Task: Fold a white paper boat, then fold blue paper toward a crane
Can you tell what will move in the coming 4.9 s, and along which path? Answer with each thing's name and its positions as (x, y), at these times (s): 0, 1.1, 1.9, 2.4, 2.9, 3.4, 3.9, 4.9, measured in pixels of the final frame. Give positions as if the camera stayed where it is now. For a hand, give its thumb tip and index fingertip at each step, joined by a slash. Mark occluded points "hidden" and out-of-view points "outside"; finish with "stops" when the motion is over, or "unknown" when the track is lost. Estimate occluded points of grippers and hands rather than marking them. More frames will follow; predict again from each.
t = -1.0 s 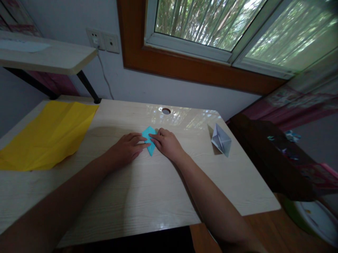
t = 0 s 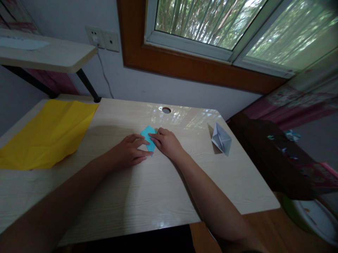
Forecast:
left hand: (144, 157)/(153, 155) (139, 144)/(144, 138) (141, 147)/(144, 134) (139, 150)/(144, 137) (139, 147)/(146, 139) (141, 149)/(148, 140) (141, 150)/(148, 146) (142, 149)/(146, 149)

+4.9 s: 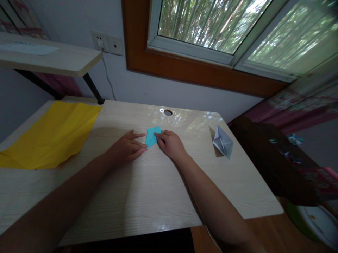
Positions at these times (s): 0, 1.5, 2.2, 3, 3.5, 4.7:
blue origami paper: (152, 137) (148, 142) stops
left hand: (144, 151)/(148, 151) (142, 148)/(146, 139) (142, 148)/(146, 140) (143, 149)/(147, 141) (143, 149)/(148, 143) (143, 148)/(149, 144)
right hand: (158, 139)/(155, 135) (153, 143)/(156, 148) (154, 142)/(157, 147) (154, 142)/(151, 136) stops

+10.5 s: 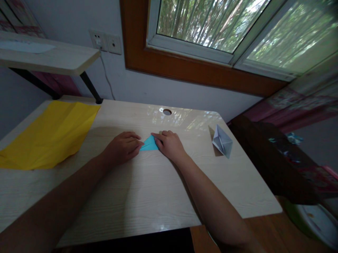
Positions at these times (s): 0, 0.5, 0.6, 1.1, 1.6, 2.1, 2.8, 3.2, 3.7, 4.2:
blue origami paper: (149, 144) (150, 143) (150, 143) (150, 142) (149, 143) (147, 143) (146, 142) (144, 141) (144, 136) (143, 135)
left hand: (139, 148)/(143, 146) (141, 150)/(148, 147) (141, 150)/(148, 147) (141, 149)/(148, 144) (141, 148)/(149, 142) (140, 145)/(146, 139) (138, 143)/(144, 138) (137, 139)/(141, 133) (132, 135)/(135, 126) (134, 135)/(135, 126)
right hand: (156, 139)/(152, 134) (156, 140)/(153, 134) (156, 140)/(152, 134) (155, 137)/(156, 135) (154, 139)/(156, 141) (152, 142)/(154, 141) (150, 145)/(151, 145) (149, 150)/(149, 151) (150, 149)/(149, 149) (147, 151)/(150, 149)

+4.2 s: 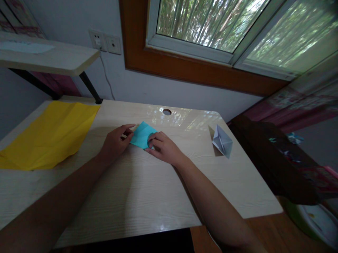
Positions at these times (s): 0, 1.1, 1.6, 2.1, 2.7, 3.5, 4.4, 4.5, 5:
blue origami paper: (143, 136) (144, 137) (145, 137) (145, 137) (144, 138) (144, 138) (147, 148) (145, 148) (143, 148)
left hand: (133, 135)/(135, 126) (135, 137)/(138, 132) (135, 138)/(138, 137) (136, 137)/(139, 133) (136, 139)/(140, 130) (135, 134)/(138, 127) (139, 141)/(141, 138) (139, 140)/(141, 137) (138, 139)/(140, 135)
right hand: (147, 151)/(150, 149) (149, 149)/(148, 147) (150, 147)/(149, 146) (151, 145)/(150, 146) (147, 150)/(147, 147) (151, 143)/(150, 143) (156, 138)/(153, 138) (156, 139)/(153, 139) (154, 141)/(151, 138)

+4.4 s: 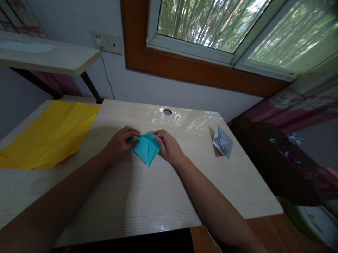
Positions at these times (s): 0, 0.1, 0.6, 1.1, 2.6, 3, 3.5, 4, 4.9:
left hand: (140, 141)/(141, 137) (139, 140)/(141, 137) (138, 138)/(140, 135) (140, 143)/(144, 134) (139, 140)/(140, 140) (136, 139)/(142, 134) (138, 144)/(143, 140) (136, 143)/(143, 138) (142, 151)/(145, 140)
right hand: (157, 138)/(153, 138) (156, 139)/(153, 139) (154, 141)/(151, 138) (156, 138)/(152, 135) (153, 140)/(152, 141) (155, 136)/(160, 143) (154, 138)/(155, 142) (153, 141)/(153, 144) (152, 142)/(154, 147)

